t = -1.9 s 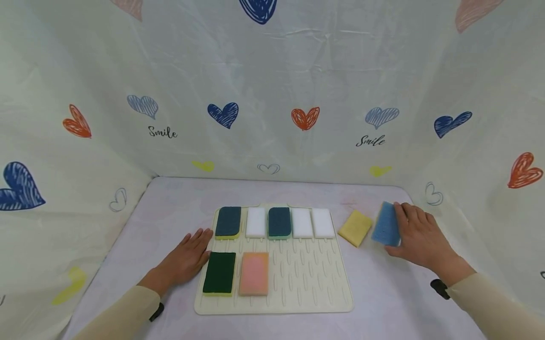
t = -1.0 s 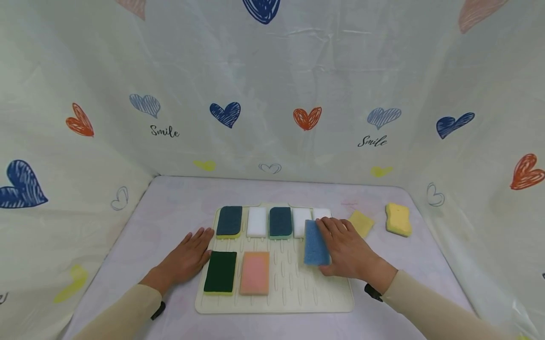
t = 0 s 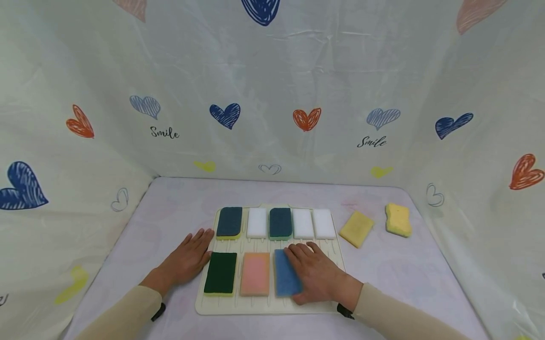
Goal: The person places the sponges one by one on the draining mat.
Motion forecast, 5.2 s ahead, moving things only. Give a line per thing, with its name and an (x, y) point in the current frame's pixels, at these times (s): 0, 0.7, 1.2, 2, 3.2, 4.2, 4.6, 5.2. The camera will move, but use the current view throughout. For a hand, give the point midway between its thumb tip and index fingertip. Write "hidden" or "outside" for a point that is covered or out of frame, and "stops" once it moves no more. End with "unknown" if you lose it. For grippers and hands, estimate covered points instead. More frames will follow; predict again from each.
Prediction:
right hand: (285, 275) (284, 276) (284, 276) (283, 273) (384, 211) (405, 223) stops

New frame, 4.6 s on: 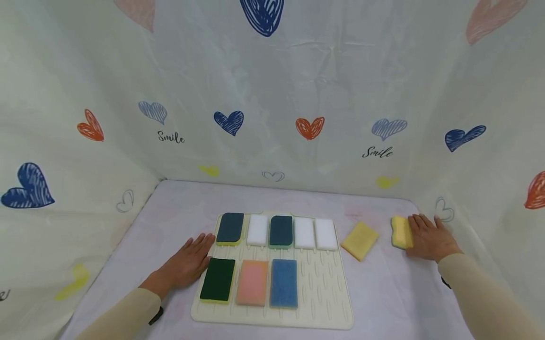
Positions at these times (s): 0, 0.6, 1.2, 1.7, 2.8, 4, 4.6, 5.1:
wavy-edged yellow sponge: (404, 232) (402, 232) (406, 229) (399, 223) (356, 237) (315, 283) (312, 284) (310, 285)
right hand: (411, 236) (409, 236) (413, 234) (404, 227) (358, 239) (312, 286) (308, 287) (315, 276)

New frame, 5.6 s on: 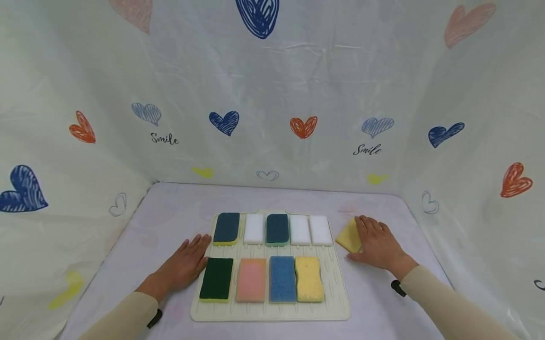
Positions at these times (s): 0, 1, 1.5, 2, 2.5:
rectangular yellow sponge: (353, 235) (358, 234) (348, 255) (334, 275) hidden
right hand: (352, 239) (361, 237) (349, 257) (334, 277) unknown

